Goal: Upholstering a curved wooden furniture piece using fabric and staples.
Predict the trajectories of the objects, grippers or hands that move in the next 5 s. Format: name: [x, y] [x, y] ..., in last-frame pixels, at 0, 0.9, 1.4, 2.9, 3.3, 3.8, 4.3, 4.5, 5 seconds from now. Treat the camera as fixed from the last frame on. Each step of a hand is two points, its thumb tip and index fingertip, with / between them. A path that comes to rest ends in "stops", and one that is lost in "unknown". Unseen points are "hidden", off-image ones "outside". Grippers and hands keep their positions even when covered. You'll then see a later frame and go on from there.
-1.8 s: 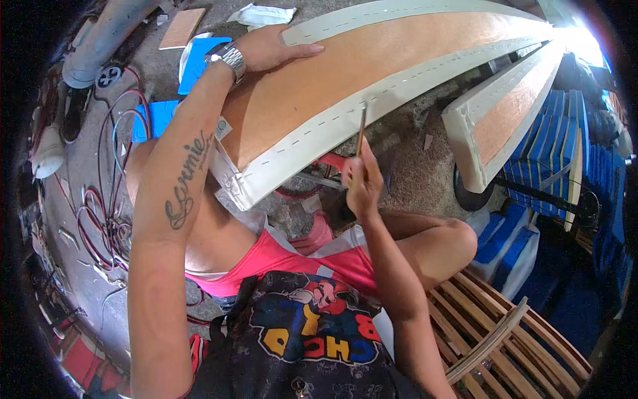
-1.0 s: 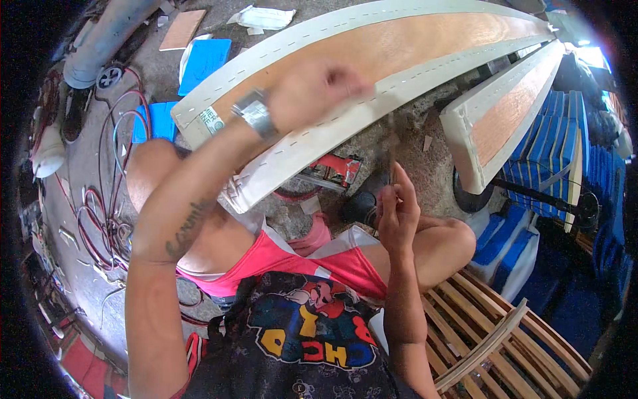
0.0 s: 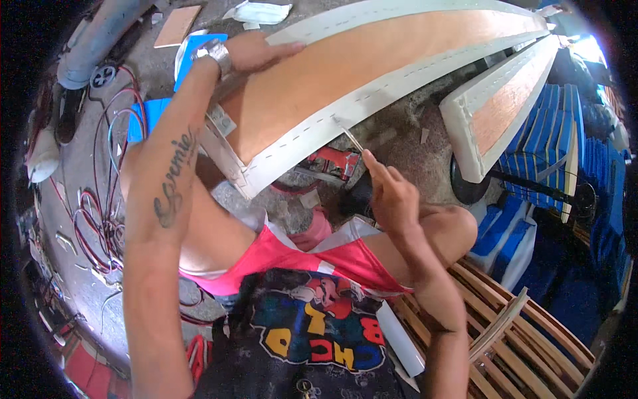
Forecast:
flathead screwdriver: [360, 149] [349, 148] [355, 144] [346, 152] [373, 175] [346, 149] [346, 157] [337, 152] [343, 149]
left hand: [301, 47]/[269, 61] [306, 46]/[275, 56] [303, 45]/[276, 53] [313, 41]/[306, 11] [268, 147]/[265, 129] [283, 55]/[247, 80] [289, 51]/[254, 75] [285, 56]/[254, 75] [286, 49]/[261, 69]
right hand: [378, 178]/[368, 153] [342, 168]/[350, 144] [381, 183]/[369, 155] [345, 171]/[347, 149] [387, 204]/[383, 181] [382, 191]/[361, 158] [358, 183]/[348, 163] [358, 184]/[350, 159] [374, 190]/[354, 158]

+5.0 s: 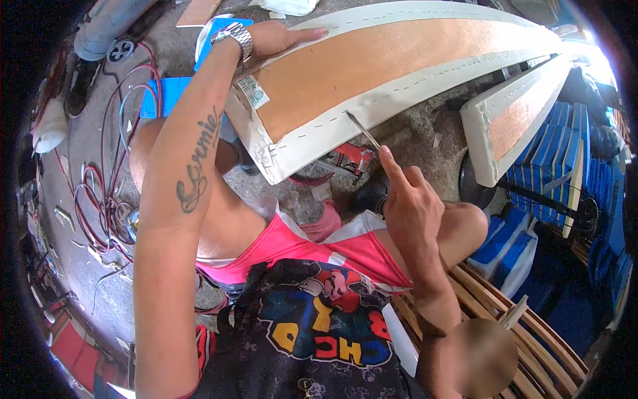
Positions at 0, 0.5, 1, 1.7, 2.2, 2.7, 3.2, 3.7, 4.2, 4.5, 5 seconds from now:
flathead screwdriver: [373, 141] [388, 186] [371, 145] [361, 156] [365, 162] [379, 166] [349, 151] [344, 161] [332, 151] [329, 154] [323, 161]
long plywood panel with white upholstery: [379, 58] [380, 57] [372, 58] [379, 61] [382, 54] [374, 56] [372, 54] [373, 54] [365, 51] stops
left hand: [326, 37]/[294, 54] [316, 28]/[291, 31] [218, 83]/[250, 73] [247, 109]/[273, 96] [243, 104]/[237, 96] [246, 100]/[215, 88] [245, 109]/[270, 93] [251, 106]/[277, 91] [245, 101]/[268, 85] [242, 104]/[266, 87] [250, 103]/[272, 85]
right hand: [399, 185]/[383, 151] [390, 173]/[403, 150] [407, 189]/[387, 158] [365, 176]/[365, 160] [382, 192]/[375, 170] [368, 194]/[375, 170] [368, 186]/[359, 159] [376, 199]/[357, 167] [360, 189]/[343, 157] [342, 184]/[337, 161] [357, 198]/[336, 169]

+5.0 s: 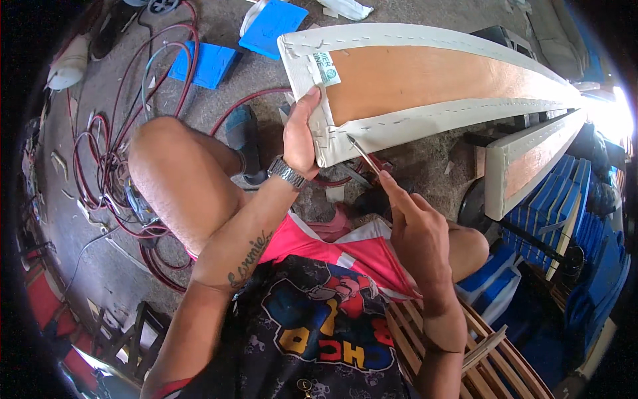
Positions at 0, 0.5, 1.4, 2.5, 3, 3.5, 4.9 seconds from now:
flathead screwdriver: [373, 165] [374, 155] [357, 157] [352, 163] [347, 159] [349, 155] [349, 151]
long plywood panel with white upholstery: [431, 76] [428, 77] [426, 70] [430, 72] [428, 69] [427, 72] [365, 77]
left hand: [315, 90]/[335, 80] [314, 93]/[329, 85] [305, 83]/[328, 76] [298, 81]/[325, 72] [291, 62]/[326, 54] [296, 68]/[328, 62] [355, 145]/[343, 121]
right hand: [396, 205]/[385, 175] [407, 198]/[388, 160] [380, 196]/[367, 165] [357, 189]/[354, 166] [373, 206]/[357, 169] [392, 211]/[366, 166] [341, 165]/[335, 167]

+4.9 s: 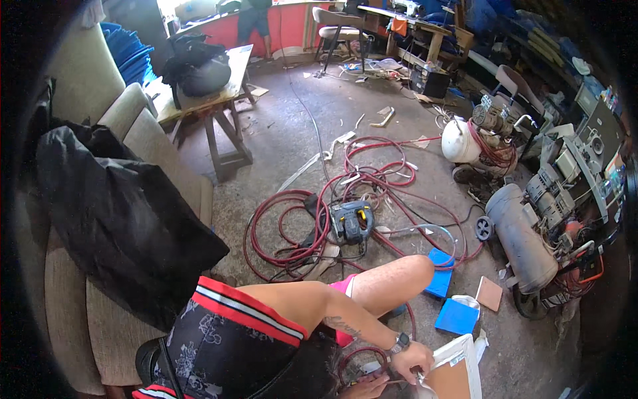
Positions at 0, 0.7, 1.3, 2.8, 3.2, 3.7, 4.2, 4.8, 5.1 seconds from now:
flathead screwdriver: [391, 383] [391, 387] [391, 388] outside outside outside outside [432, 365] [407, 390]
long plywood panel with white upholstery: [451, 379] [453, 376] [454, 377] outside outside outside outside stops
left hand: [410, 385]/[422, 376] [417, 384]/[430, 373] [426, 377]/[429, 373] [410, 374]/[426, 375] [415, 384]/[427, 375] [403, 382]/[410, 389] [425, 364]/[435, 362] [419, 365]/[427, 364] [408, 363]/[417, 364]
right hand: [382, 380]/[375, 376] [380, 394]/[378, 389] [375, 379]/[382, 379] outside/[368, 398] outside outside outside [424, 377]/[427, 378] [393, 395]/[396, 393]

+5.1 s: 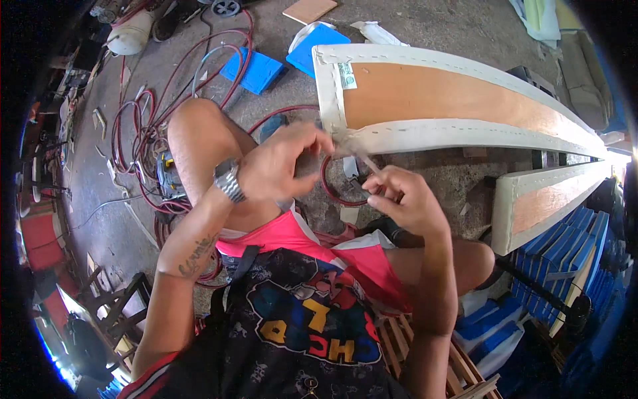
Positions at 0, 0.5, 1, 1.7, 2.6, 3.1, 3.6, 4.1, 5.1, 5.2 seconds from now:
flathead screwdriver: [372, 166] [345, 127] [334, 118] [404, 164] [420, 154] [396, 123] [450, 180] [399, 162] [390, 140] [378, 143]
left hand: [319, 163]/[323, 150] [331, 133]/[327, 126] [313, 124]/[310, 114] [336, 145]/[334, 135] [383, 142]/[396, 121] [375, 135]/[378, 125] [385, 191]/[397, 173] [356, 185]/[362, 167] [340, 134]/[339, 128] [333, 132]/[331, 120]
right hand: [372, 191]/[371, 184] [342, 142]/[345, 138] [341, 140]/[346, 137] [377, 175]/[379, 173] [405, 164]/[409, 162] [401, 141]/[406, 137] [442, 176]/[437, 162] [419, 192]/[418, 171] [400, 159]/[401, 145] [392, 157]/[390, 139]

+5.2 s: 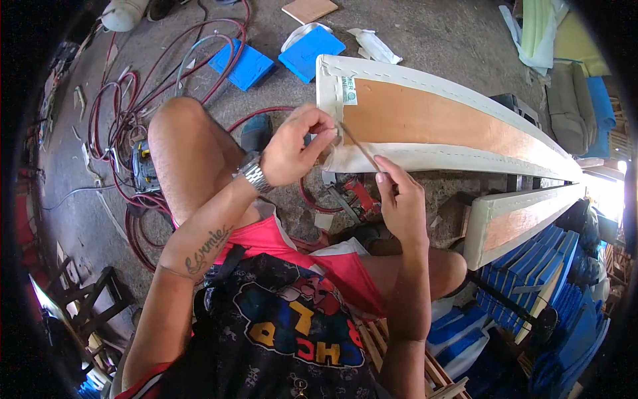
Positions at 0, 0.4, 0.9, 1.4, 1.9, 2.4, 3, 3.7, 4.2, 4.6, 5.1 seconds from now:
flathead screwdriver: [371, 160] [394, 188] [370, 185] [368, 173] [369, 190] [367, 182] [379, 188] [366, 172] [364, 180] [373, 176] [370, 157]
long plywood panel with white upholstery: [445, 119] [442, 121] [433, 124] [425, 123] [431, 130] [425, 127] [428, 121] [429, 128] stops
left hand: [330, 144]/[329, 132] [327, 183]/[336, 173] [321, 193]/[341, 188] [315, 92]/[320, 95] [328, 89]/[345, 95] [321, 91]/[339, 93] [338, 167]/[332, 157] [311, 116]/[332, 118] [313, 117]/[330, 117] [343, 170]/[329, 167] [312, 115]/[331, 117]
right hand: [383, 175]/[383, 157] [410, 204]/[407, 185] [394, 213]/[385, 188] [405, 200]/[387, 176] [392, 207]/[379, 188] [396, 203]/[382, 184] [387, 205]/[388, 186] [396, 206]/[381, 176] [377, 200]/[373, 182] [387, 196]/[382, 177] [401, 185]/[386, 158]

